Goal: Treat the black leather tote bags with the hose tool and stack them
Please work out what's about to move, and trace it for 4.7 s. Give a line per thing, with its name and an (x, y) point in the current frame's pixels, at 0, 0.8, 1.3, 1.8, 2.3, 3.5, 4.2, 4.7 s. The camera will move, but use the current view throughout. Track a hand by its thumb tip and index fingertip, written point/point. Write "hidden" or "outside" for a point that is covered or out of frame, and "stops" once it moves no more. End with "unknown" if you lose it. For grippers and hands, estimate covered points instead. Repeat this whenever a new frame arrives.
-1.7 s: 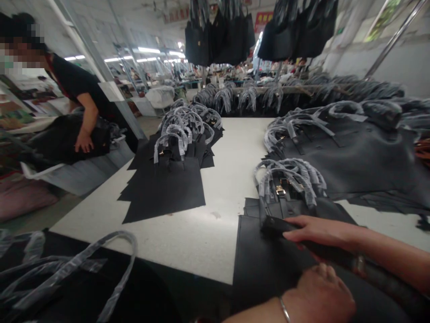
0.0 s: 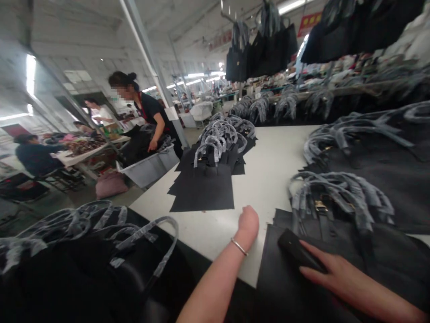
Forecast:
black hose tool with flat nozzle: (302, 257) (298, 240) (305, 229) (312, 234) (314, 238) (328, 247) (327, 249) (309, 238)
left hand: (251, 217)/(252, 215) (278, 263)/(280, 264) (279, 266)/(282, 266) (291, 273)/(286, 250) (307, 289)/(298, 259) (272, 210)/(273, 213) (275, 210)/(276, 217) (288, 260)/(287, 250)
right hand: (303, 268)/(295, 242) (278, 232)/(284, 237) (285, 219)/(291, 224) (287, 221)/(294, 229) (289, 224)/(297, 231) (307, 238)/(302, 231) (306, 238)/(301, 229) (288, 227)/(286, 225)

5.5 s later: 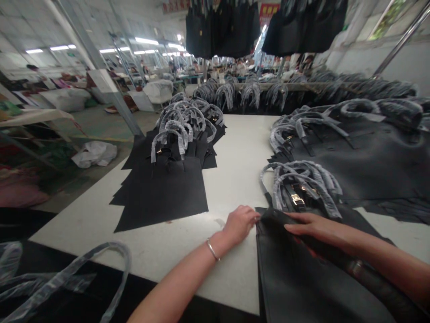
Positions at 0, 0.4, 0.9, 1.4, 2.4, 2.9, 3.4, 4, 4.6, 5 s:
black hose tool with flat nozzle: (302, 236) (302, 234) (302, 236) (289, 230) (289, 222) (294, 241) (303, 240) (297, 239) (346, 234) (355, 276)
black leather tote bag with gold clasp: (310, 274) (309, 266) (308, 269) (300, 247) (303, 259) (308, 272) (308, 272) (314, 278) (332, 292) (324, 283)
left hand: (258, 223)/(261, 220) (262, 217)/(260, 215) (257, 210)/(259, 208) (257, 202)/(255, 202) (273, 259)/(271, 247) (269, 259)/(267, 260) (281, 282)/(276, 269) (288, 294)/(286, 282) (279, 274)/(275, 274) (292, 222)/(299, 219)
right hand: (284, 226)/(277, 218) (285, 227)/(278, 217) (285, 229)/(276, 218) (285, 231)/(280, 218) (268, 208)/(270, 212) (275, 234)/(270, 227) (285, 235)/(277, 225) (286, 243)/(274, 225) (330, 232)/(322, 212) (355, 291)/(343, 252)

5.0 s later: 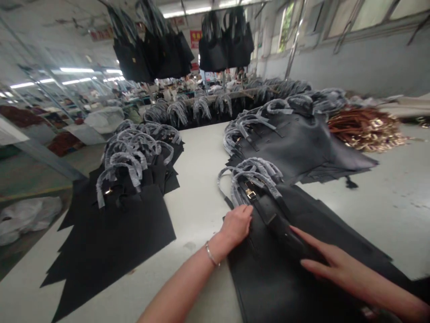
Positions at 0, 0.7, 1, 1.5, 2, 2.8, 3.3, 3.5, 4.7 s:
black hose tool with flat nozzle: (299, 246) (301, 247) (319, 253) (318, 262) (338, 268) (325, 266) (335, 245) (402, 249) outside
black leather tote bag with gold clasp: (279, 265) (275, 274) (302, 293) (305, 299) (311, 310) (309, 310) (306, 297) (304, 288) (296, 262)
left hand: (250, 218)/(255, 212) (255, 211)/(251, 214) (273, 234)/(270, 245) (284, 246)/(282, 250) (304, 267)/(290, 255) (299, 273)/(295, 249) (299, 268)/(288, 236) (298, 265)/(293, 240) (353, 269)/(340, 265)
right hand: (299, 260)/(290, 228) (298, 262)/(298, 227) (319, 264)/(307, 225) (337, 296)/(298, 241) (351, 299)/(313, 244) (335, 289)/(308, 241) (343, 271)/(321, 228) (390, 260)/(366, 222) outside/(425, 287)

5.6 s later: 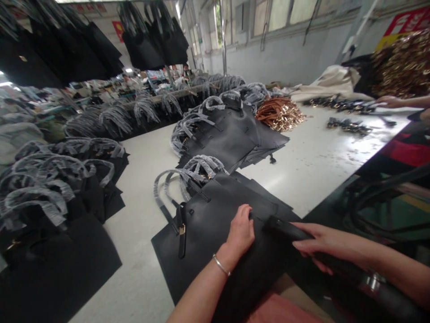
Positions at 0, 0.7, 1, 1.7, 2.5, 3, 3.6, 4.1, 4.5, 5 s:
black hose tool with flat nozzle: (301, 240) (287, 204) (317, 221) (323, 211) (328, 217) (327, 223) (339, 219) (309, 219) (326, 199) (339, 226)
black leather tote bag with gold clasp: (215, 242) (210, 245) (218, 239) (229, 216) stops
left hand: (251, 221)/(254, 210) (245, 219)/(249, 206) (263, 215)/(265, 206) (275, 206)/(272, 209) (279, 206)/(275, 209) (272, 204)/(272, 208) (278, 202)/(276, 205) (262, 201)/(269, 194) (261, 201)/(269, 196) (268, 201)/(266, 203)
right hand: (290, 243)/(279, 228) (275, 206)/(273, 193) (306, 223)/(299, 214) (315, 213)/(309, 202) (321, 221)/(314, 206) (320, 224)/(310, 207) (334, 224)/(331, 208) (300, 221)/(292, 219) (314, 200)/(309, 191) (334, 227)/(327, 214)

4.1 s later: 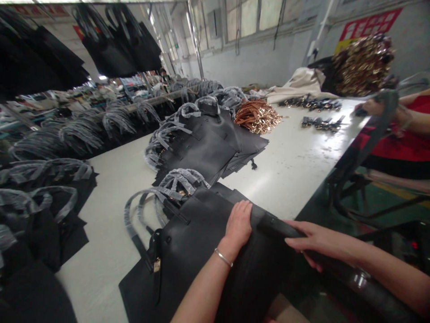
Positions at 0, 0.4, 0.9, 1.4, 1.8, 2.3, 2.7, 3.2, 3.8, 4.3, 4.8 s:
black hose tool with flat nozzle: (292, 235) (307, 210) (323, 238) (317, 231) (294, 230) (284, 224) (278, 204) (296, 219) (292, 266) (289, 238) (330, 260)
left hand: (246, 215)/(252, 205) (244, 215)/(253, 208) (251, 214)/(250, 216) (251, 208)/(251, 211) (241, 214)/(240, 205) (243, 220)/(239, 208) (245, 222)/(238, 208) (250, 232)/(245, 221) (264, 284)/(247, 247) (265, 283)/(247, 245) (252, 240)/(253, 239)
right hand: (283, 240)/(276, 235) (294, 213)/(290, 201) (318, 243)/(310, 223) (311, 238)/(304, 217) (284, 234)/(276, 220) (267, 225)/(271, 226) (263, 208)/(262, 204) (285, 224)/(279, 204) (281, 277)/(268, 246) (277, 248)/(272, 225) (322, 267)/(314, 240)

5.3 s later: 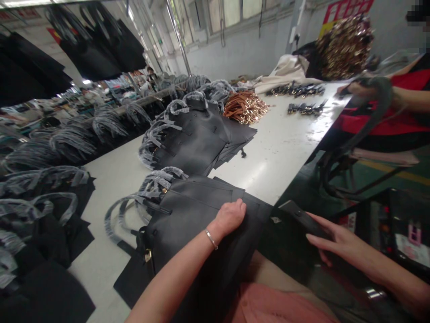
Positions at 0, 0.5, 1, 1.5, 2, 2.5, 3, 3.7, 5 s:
black hose tool with flat nozzle: (312, 227) (278, 227) (290, 213) (306, 222) (285, 228) (278, 201) (313, 223) (301, 239) (294, 221)
left hand: (241, 209)/(243, 212) (234, 210)/(237, 206) (243, 214)/(243, 216) (240, 211)/(244, 215) (241, 223)/(239, 213) (248, 221)/(249, 216) (265, 223)/(261, 224) (251, 205)/(257, 203) (248, 205)/(252, 200)
right hand: (305, 233)/(302, 214) (267, 235)/(259, 217) (281, 217)/(277, 202) (298, 225)/(298, 210) (278, 234)/(270, 216) (268, 207)/(265, 194) (305, 227)/(304, 213) (295, 245)/(284, 227) (283, 223)/(277, 209)

